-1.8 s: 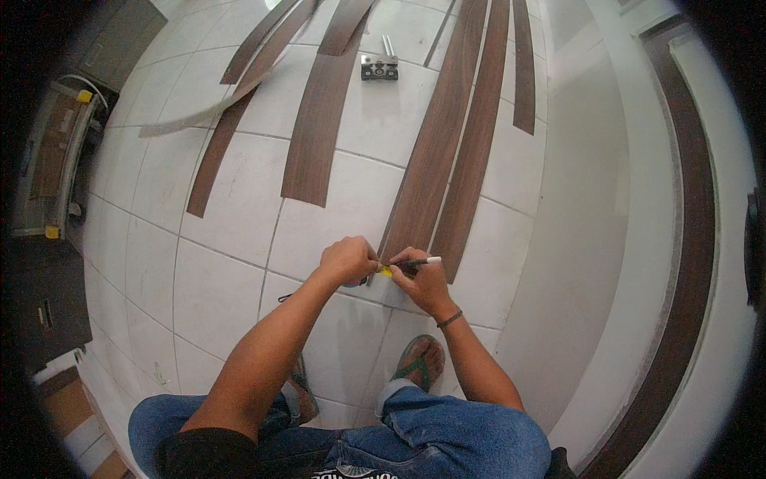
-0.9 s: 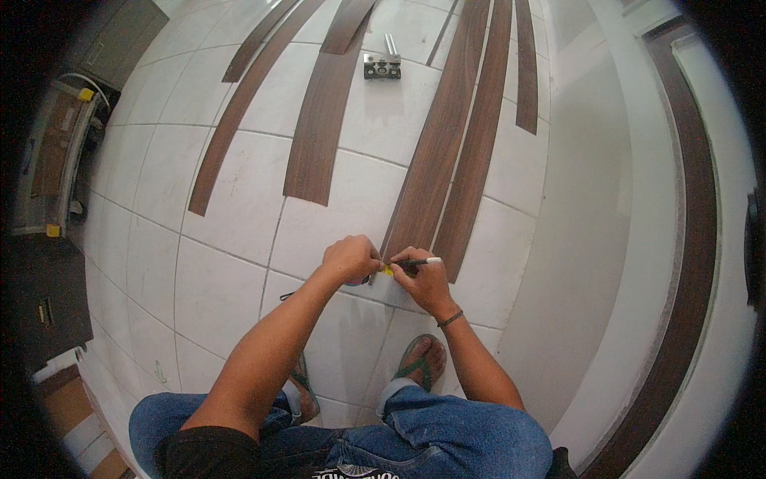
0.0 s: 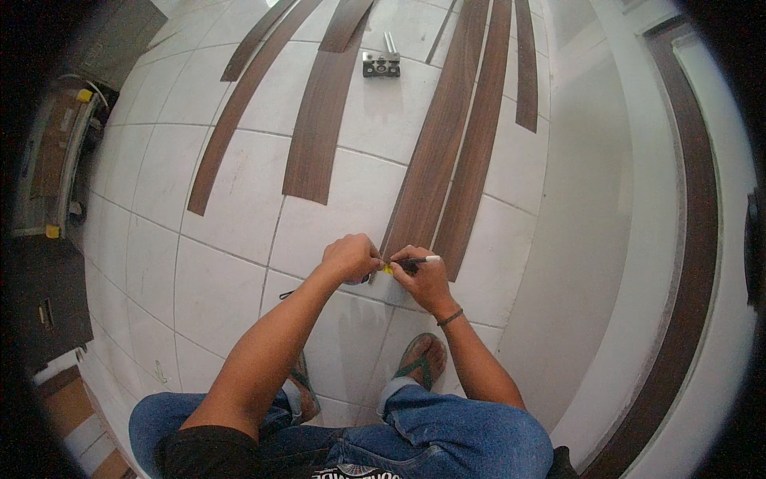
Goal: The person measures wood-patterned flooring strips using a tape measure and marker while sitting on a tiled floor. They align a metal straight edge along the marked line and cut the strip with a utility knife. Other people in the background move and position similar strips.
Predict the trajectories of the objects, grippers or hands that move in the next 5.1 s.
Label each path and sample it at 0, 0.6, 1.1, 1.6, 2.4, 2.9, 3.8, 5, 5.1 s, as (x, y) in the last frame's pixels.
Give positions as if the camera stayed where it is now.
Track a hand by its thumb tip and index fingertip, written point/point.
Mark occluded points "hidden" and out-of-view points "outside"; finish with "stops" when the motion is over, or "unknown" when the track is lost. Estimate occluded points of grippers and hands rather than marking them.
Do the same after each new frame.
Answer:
teal tape measure with yellow blade: (361, 278) (361, 278) (363, 276) (361, 273) (365, 266) (364, 265) (353, 261) (217, 444) (199, 450)
black marker with white end: (416, 260) (417, 260) (441, 257) (441, 280) (446, 278) (445, 275) (461, 272) hidden hidden
left hand: (379, 267)/(375, 264) (381, 265)/(373, 264) (378, 265)/(371, 265) (375, 265)/(365, 266) (380, 263)/(366, 263) (377, 262)/(365, 263) (379, 250)/(368, 257) (209, 439)/(213, 450) (183, 466)/(188, 463)
right hand: (395, 265)/(399, 260) (393, 267)/(398, 260) (409, 255)/(410, 250) (438, 259)/(440, 251) (442, 255)/(444, 254) (440, 254)/(443, 251) (460, 249)/(456, 249) outside/(492, 478) outside

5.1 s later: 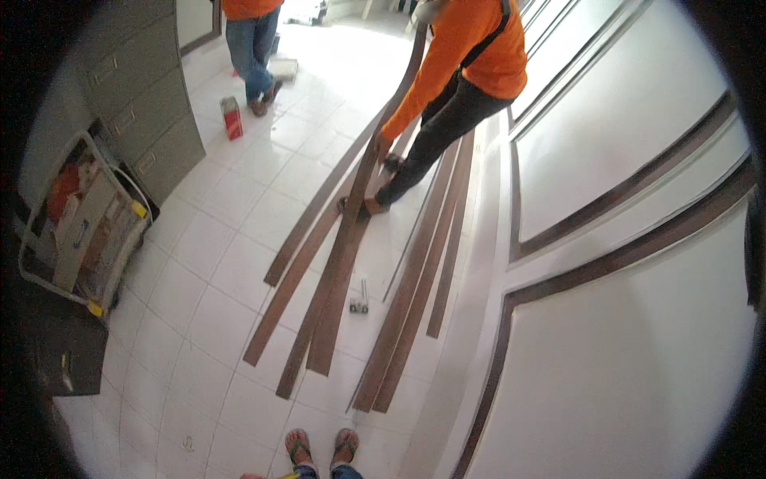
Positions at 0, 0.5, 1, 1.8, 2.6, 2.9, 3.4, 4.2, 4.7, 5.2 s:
teal tape measure with yellow blade: (285, 477) hidden hidden (119, 278) (209, 125) (268, 80) (348, 50) (459, 41) (501, 51) (496, 53)
black marker with white end: hidden hidden hidden (287, 429) (354, 147) (335, 170) (396, 101) (475, 67) (505, 57) (495, 54)
left hand: outside outside (206, 473)/(205, 477) (126, 270)/(125, 278) (220, 119)/(219, 126) (273, 78)/(270, 83) (351, 50)/(347, 53) (462, 44)/(457, 44) (504, 55)/(499, 54) (498, 58)/(494, 56)
right hand: outside outside (395, 477)/(400, 475) (287, 411)/(286, 421) (353, 139)/(351, 150) (336, 162)/(328, 170) (398, 97)/(390, 102) (466, 45)/(468, 47) (507, 56)/(507, 58) (498, 55)/(500, 59)

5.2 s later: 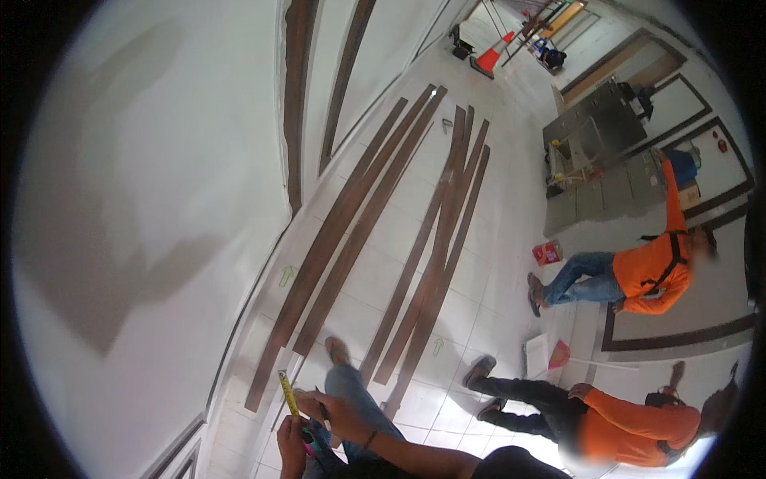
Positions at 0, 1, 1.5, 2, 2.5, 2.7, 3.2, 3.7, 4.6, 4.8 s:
teal tape measure with yellow blade: (306, 431) (330, 369) (324, 360) (319, 364) (319, 363) (320, 361) (324, 363) (321, 362) (327, 358) (336, 356)
black marker with white end: (323, 411) hidden hidden hidden hidden hidden hidden hidden (332, 355) (344, 353)
wide wood-patterned flooring strip: (365, 224) (365, 224) (365, 224) (365, 224) (336, 280) (337, 274) (344, 262) (344, 266) (336, 281) (334, 284)
left hand: (296, 418)/(306, 425) (327, 372)/(325, 374) (320, 360)/(320, 360) (296, 353)/(287, 343) (298, 358)/(288, 346) (297, 358)/(288, 346) (301, 358)/(294, 349) stops
right hand: (311, 413)/(303, 398) (329, 373)/(330, 368) (322, 362)/(325, 357) (316, 367)/(321, 360) (316, 367)/(321, 360) (315, 367)/(320, 359) (319, 365)/(324, 360) (318, 365)/(322, 359) (324, 360)/(328, 357) (334, 354)/(339, 354)

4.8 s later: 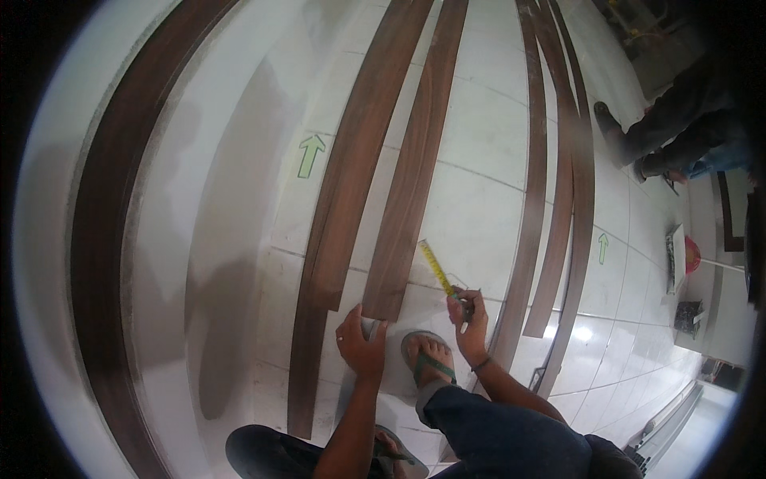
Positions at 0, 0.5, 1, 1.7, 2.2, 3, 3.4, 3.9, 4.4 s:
teal tape measure with yellow blade: (461, 305) (467, 288) (480, 294) stops
black marker with white end: (469, 295) (484, 274) (423, 234) (424, 240) (429, 223) (420, 236) (408, 291) (414, 218) (440, 190)
wide wood-patterned flooring strip: (416, 153) (420, 148) (423, 109) (429, 107) (431, 107) (429, 107) (397, 111) (409, 106) (431, 109)
left hand: (383, 325)/(359, 308) (395, 321)/(362, 293) (389, 328)/(365, 294) (393, 336)/(367, 304) (399, 327)/(373, 300) (394, 332)/(372, 308) (391, 374)/(369, 357) (395, 366)/(367, 343) (412, 383)/(379, 355)
right hand: (450, 302)/(458, 299) (455, 285)/(469, 275) (408, 224)/(417, 215) (408, 232)/(419, 221) (416, 220)/(423, 206) (410, 226)/(421, 202) (395, 279)/(405, 254) (407, 209)/(414, 201) (430, 178)/(440, 162)

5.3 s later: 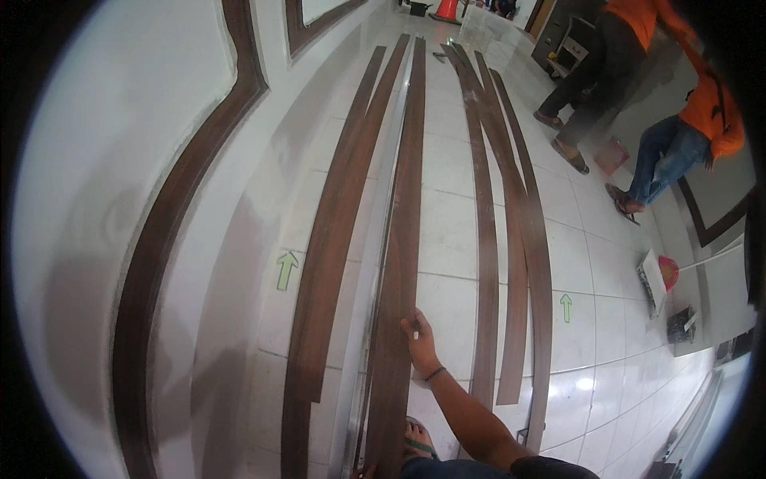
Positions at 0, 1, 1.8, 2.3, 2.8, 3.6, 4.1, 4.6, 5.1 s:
black marker with white end: (414, 332) (446, 280) (388, 312) (387, 331) (391, 347) (388, 328) (383, 330) (385, 323) (384, 312)
wide wood-patterned flooring strip: (405, 216) (419, 216) (386, 212) (387, 213) (389, 213) (394, 211) (386, 213) stops
left hand: outside/(370, 464) (366, 457)/(361, 443) (346, 466)/(344, 459) (348, 477)/(348, 471) outside/(351, 476) (349, 463)/(335, 447) (345, 462)/(334, 452) (346, 460)/(333, 445) (344, 452)/(332, 439)
right hand: (401, 320)/(407, 307) (424, 264)/(411, 262) (376, 305)/(380, 305) (376, 322)/(380, 320) (379, 336)/(383, 334) (380, 314)/(387, 308) (374, 316)/(383, 309) (377, 314)/(387, 308) (374, 303)/(384, 298)

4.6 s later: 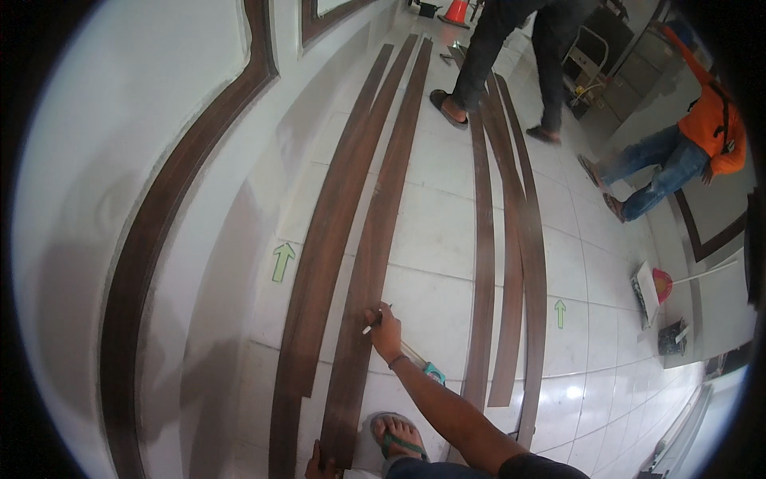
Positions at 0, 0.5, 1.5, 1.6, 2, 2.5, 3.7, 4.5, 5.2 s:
black marker with white end: (375, 321) (375, 310) (389, 427) (390, 428) (389, 416) stops
wide wood-patterned flooring strip: (383, 210) (377, 210) (366, 257) (371, 259) (372, 253) (370, 253) (367, 259) (366, 254) (374, 251)
left hand: (332, 458)/(319, 443) (330, 450)/(318, 436) (318, 452)/(312, 444) (319, 450)/(312, 442) (317, 450)/(317, 447) (310, 453)/(318, 447) (321, 468)/(317, 452) (324, 463)/(301, 449) (334, 453)/(321, 440)
right hand: (368, 312)/(377, 306) (365, 300)/(375, 295) (379, 433)/(378, 411) (381, 432)/(377, 409) (380, 428)/(377, 405) stops

